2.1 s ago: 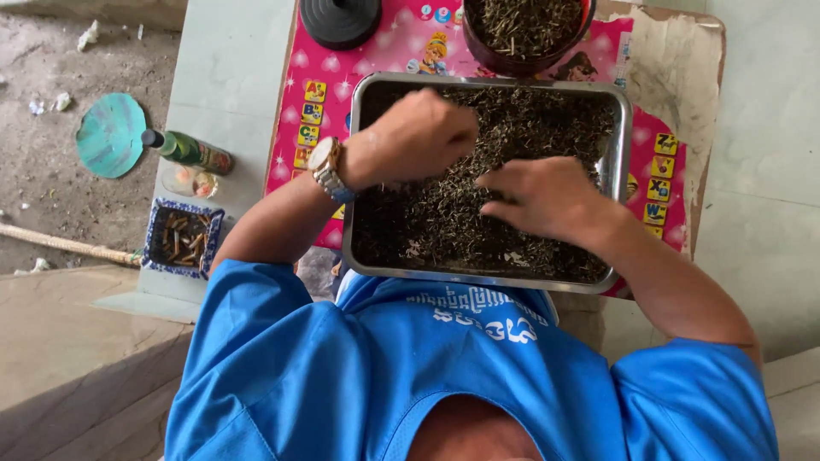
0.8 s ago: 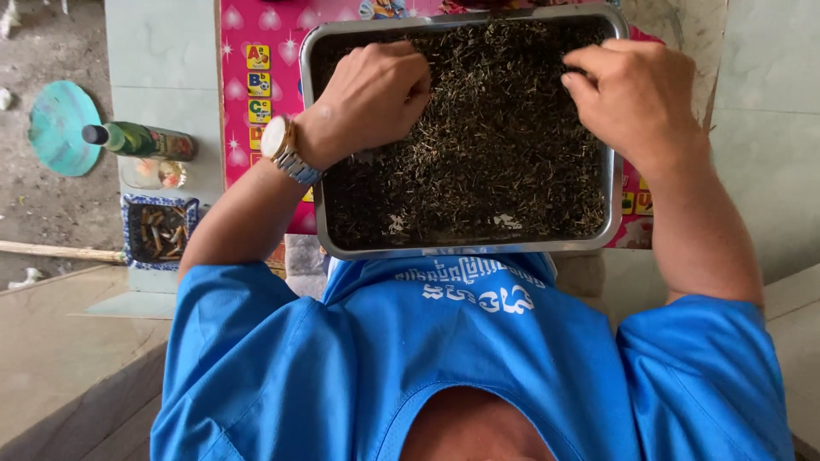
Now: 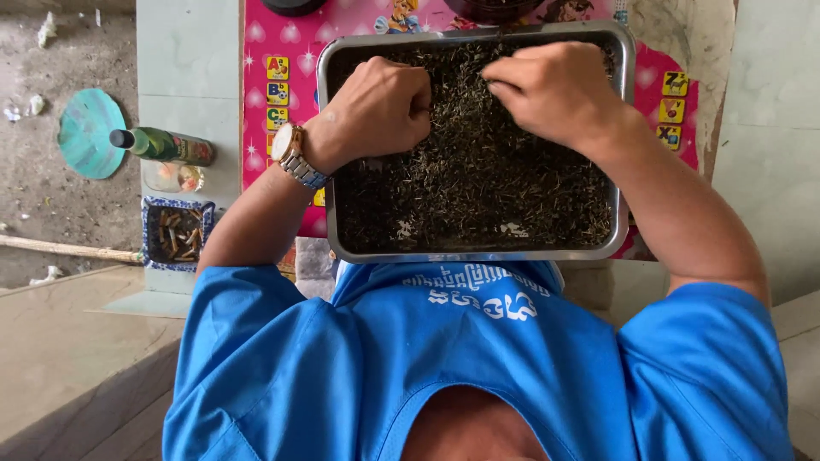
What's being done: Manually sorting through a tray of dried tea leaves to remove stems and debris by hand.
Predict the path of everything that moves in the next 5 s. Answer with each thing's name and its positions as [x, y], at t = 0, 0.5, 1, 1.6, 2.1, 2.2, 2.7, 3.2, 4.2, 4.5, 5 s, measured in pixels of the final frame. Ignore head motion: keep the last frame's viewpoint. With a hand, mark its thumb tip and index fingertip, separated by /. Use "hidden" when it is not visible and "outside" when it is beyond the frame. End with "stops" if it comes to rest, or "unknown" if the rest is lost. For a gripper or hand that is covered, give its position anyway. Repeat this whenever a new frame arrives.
left hand: [416, 111]/[416, 114] [426, 136]/[428, 127] [437, 128]/[417, 128] [421, 154]/[420, 114] [471, 137]/[470, 111] [463, 125]/[461, 112] [458, 109]/[452, 98] [458, 126]/[460, 101] [458, 68]/[449, 61] [454, 84]/[446, 73] [465, 80]/[459, 75]
right hand: [487, 82]/[480, 74] [490, 127]/[493, 124] [531, 96]/[533, 94] [537, 165]/[541, 102] [490, 128]/[486, 78] [491, 119]/[492, 85] [487, 99]/[486, 101] [517, 45]/[521, 62] [486, 91]/[485, 82] [476, 116]/[477, 95] [482, 100]/[485, 92]

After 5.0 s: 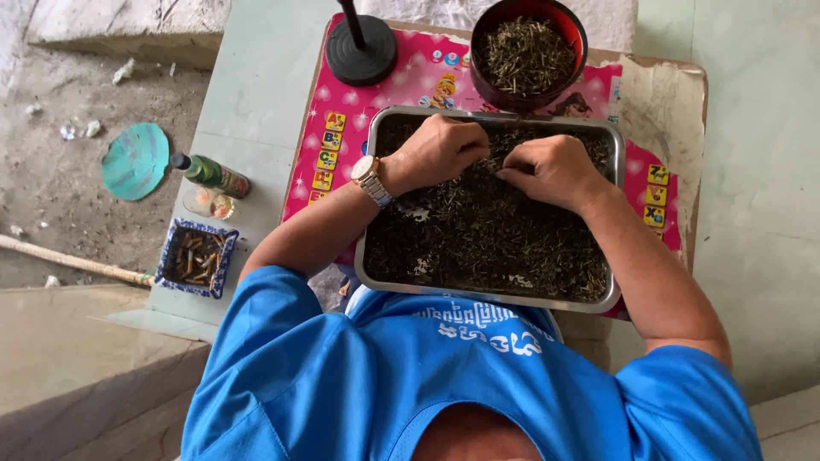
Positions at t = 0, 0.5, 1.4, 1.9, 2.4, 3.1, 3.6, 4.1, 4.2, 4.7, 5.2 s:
left hand: [489, 152]/[485, 148] [502, 36]/[488, 52] [469, 168]/[464, 161] [480, 148]/[477, 146] [493, 71]/[496, 78] [455, 253]/[489, 190] [465, 197]/[478, 175] [457, 164]/[458, 158] [458, 148]/[460, 147] [469, 145]/[455, 137] [475, 154]/[473, 156]
right hand: [500, 170]/[503, 165] [500, 168]/[507, 166] [503, 164]/[510, 164] [504, 160]/[506, 159] [506, 160]/[511, 162] [496, 239]/[510, 173] [490, 207]/[504, 164] [518, 163]/[514, 153] [525, 152]/[522, 142] [521, 153]/[522, 144] [519, 160]/[517, 152]

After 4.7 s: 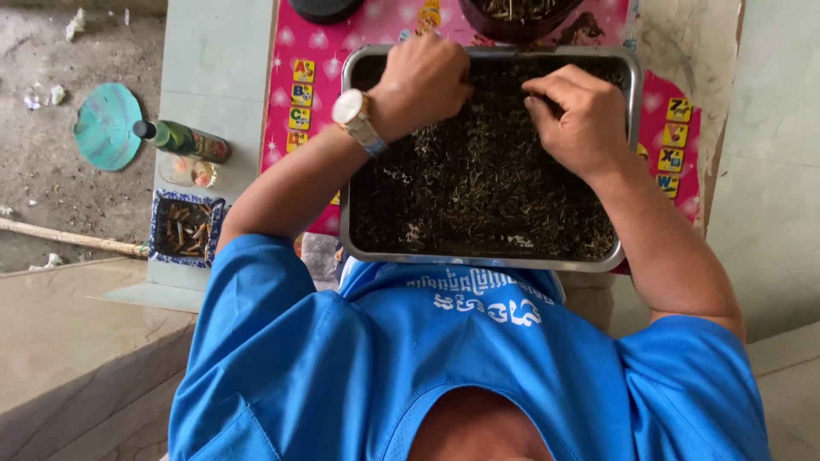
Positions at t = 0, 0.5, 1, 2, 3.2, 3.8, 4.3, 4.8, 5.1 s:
left hand: [463, 88]/[447, 79] [470, 100]/[467, 102] outside [469, 98]/[468, 103] [478, 99]/[473, 102] [497, 93]/[493, 94] [493, 72]/[497, 73] [469, 124]/[469, 105] [474, 116]/[468, 106]
right hand: [523, 96]/[525, 85] [521, 104]/[519, 95] [506, 120]/[506, 123] outside [539, 7]/[540, 18] [517, 124]/[524, 103] [513, 103]/[527, 101] [505, 118]/[510, 98] [503, 129]/[509, 126]

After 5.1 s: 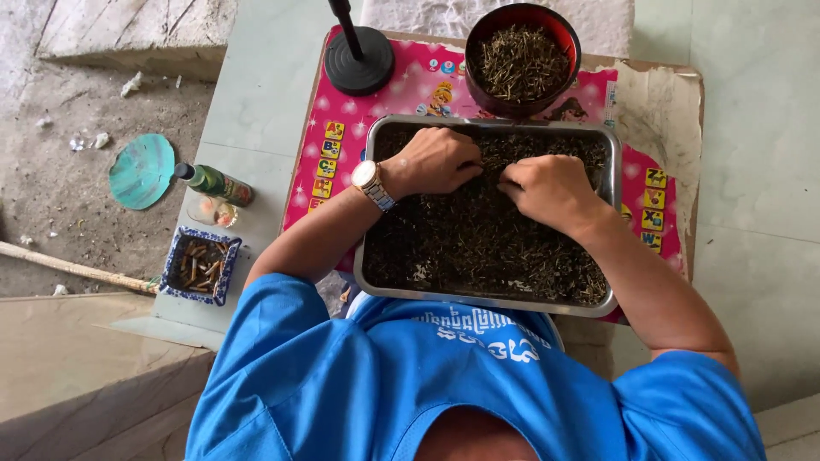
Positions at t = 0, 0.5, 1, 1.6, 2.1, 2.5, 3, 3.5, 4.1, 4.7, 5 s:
left hand: [477, 171]/[472, 164] [472, 177]/[461, 170] [472, 151]/[472, 152] [506, 53]/[506, 69] [471, 159]/[479, 155] [471, 171]/[469, 162] [479, 137]/[475, 152] [450, 184]/[431, 170] [448, 187]/[460, 177] [477, 168]/[479, 161] [476, 170]/[474, 160]
right hand: [502, 184]/[507, 182] [531, 79]/[533, 90] [538, 155]/[536, 140] [515, 170]/[523, 172] [507, 169]/[509, 164] [502, 184]/[505, 170] [502, 182]/[502, 180] [539, 215]/[554, 164] [527, 183]/[512, 148] [492, 175]/[501, 167] [494, 166]/[498, 164]

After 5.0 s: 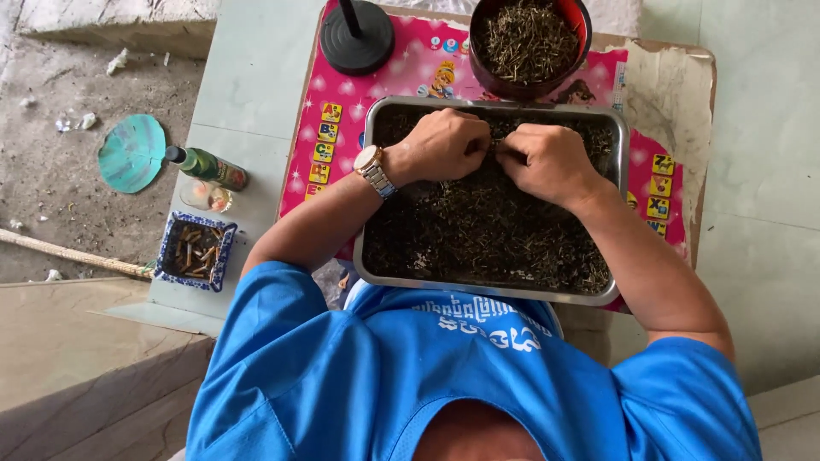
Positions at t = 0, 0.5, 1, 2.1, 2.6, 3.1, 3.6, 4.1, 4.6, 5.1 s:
left hand: [481, 158]/[480, 147] [481, 154]/[478, 144] [478, 132]/[480, 138] [481, 156]/[480, 149] [485, 145]/[478, 146] [505, 67]/[502, 86] [483, 163]/[481, 154] [485, 162]/[477, 153] [542, 42]/[528, 54] [478, 166]/[482, 156]
right hand: [501, 154]/[504, 152] [512, 127]/[506, 131] [554, 73]/[552, 73] [501, 162]/[504, 149] [501, 160]/[510, 154] [503, 159]/[505, 159] [503, 160]/[506, 153] [504, 156]/[510, 155] [504, 162]/[508, 161] [506, 147]/[510, 147]

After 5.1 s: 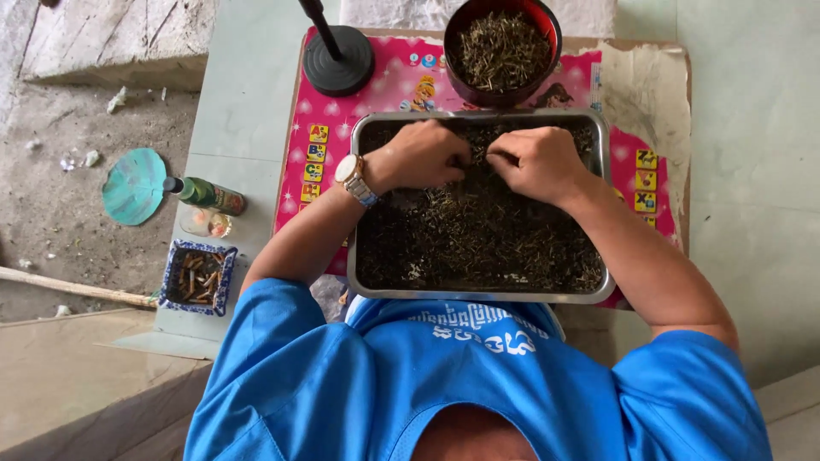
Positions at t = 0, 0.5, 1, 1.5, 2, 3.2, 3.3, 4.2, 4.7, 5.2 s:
left hand: [462, 174]/[466, 164] [460, 170]/[464, 164] [464, 166]/[459, 156] [465, 168]/[458, 159] [491, 69]/[492, 84] [462, 163]/[458, 152] [456, 168]/[459, 158] [461, 180]/[461, 168] [464, 164]/[457, 157] [465, 158]/[457, 151]
right hand: [488, 153]/[492, 153] [505, 103]/[500, 74] [487, 174]/[493, 169] [489, 169]/[492, 163] [484, 173]/[485, 171] [485, 183]/[485, 170] [487, 182]/[488, 171] [515, 169]/[512, 122] [483, 178]/[489, 171] [480, 167]/[486, 164]

